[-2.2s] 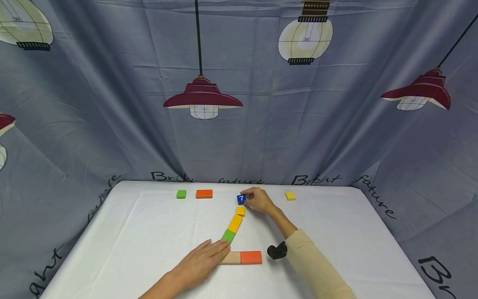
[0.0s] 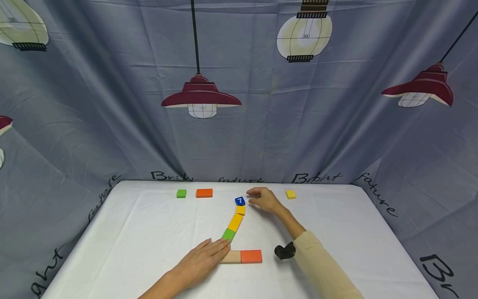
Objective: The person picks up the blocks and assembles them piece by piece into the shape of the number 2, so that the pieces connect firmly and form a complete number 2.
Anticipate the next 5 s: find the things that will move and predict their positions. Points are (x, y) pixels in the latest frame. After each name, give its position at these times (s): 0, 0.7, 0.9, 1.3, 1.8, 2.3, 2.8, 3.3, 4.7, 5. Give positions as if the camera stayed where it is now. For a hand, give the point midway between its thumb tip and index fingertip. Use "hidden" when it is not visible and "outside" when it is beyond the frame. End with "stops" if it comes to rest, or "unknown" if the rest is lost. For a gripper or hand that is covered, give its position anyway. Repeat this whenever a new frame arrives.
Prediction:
small yellow square block: (291, 194) (291, 194) (291, 194) (292, 193) (292, 194) (291, 194) (291, 194) (286, 192) (254, 183) (245, 184)
right hand: (252, 198) (281, 190) (287, 190) (293, 193) (297, 194) (298, 194) (296, 195) (292, 193) (258, 183) (249, 185)

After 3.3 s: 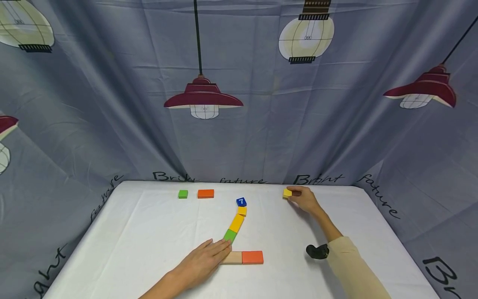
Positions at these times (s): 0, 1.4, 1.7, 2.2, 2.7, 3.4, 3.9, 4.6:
small yellow square block: (288, 193) (256, 183) (246, 184) (239, 189) (239, 190) (238, 191) (237, 193) (236, 194)
right hand: (293, 194) (260, 184) (251, 186) (244, 190) stops

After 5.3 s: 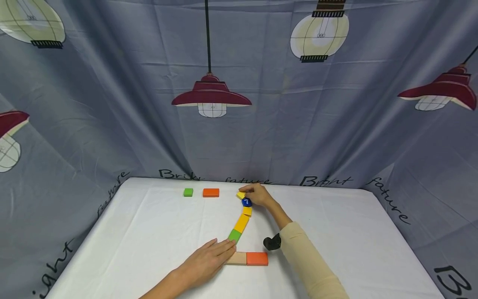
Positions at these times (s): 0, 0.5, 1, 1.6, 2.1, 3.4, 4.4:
right hand: (247, 193) (247, 194) (247, 190) (249, 195) (251, 199) (249, 203) (249, 204)

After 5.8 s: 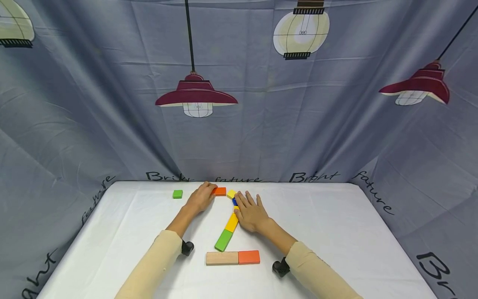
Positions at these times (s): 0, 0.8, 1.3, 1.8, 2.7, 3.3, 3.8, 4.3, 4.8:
small green square block: (178, 194) (178, 194) (178, 194) (177, 194) (187, 193) (202, 191) stops
left hand: (220, 192) (214, 190) (185, 192) (178, 193) (190, 192) (205, 191) (207, 192) stops

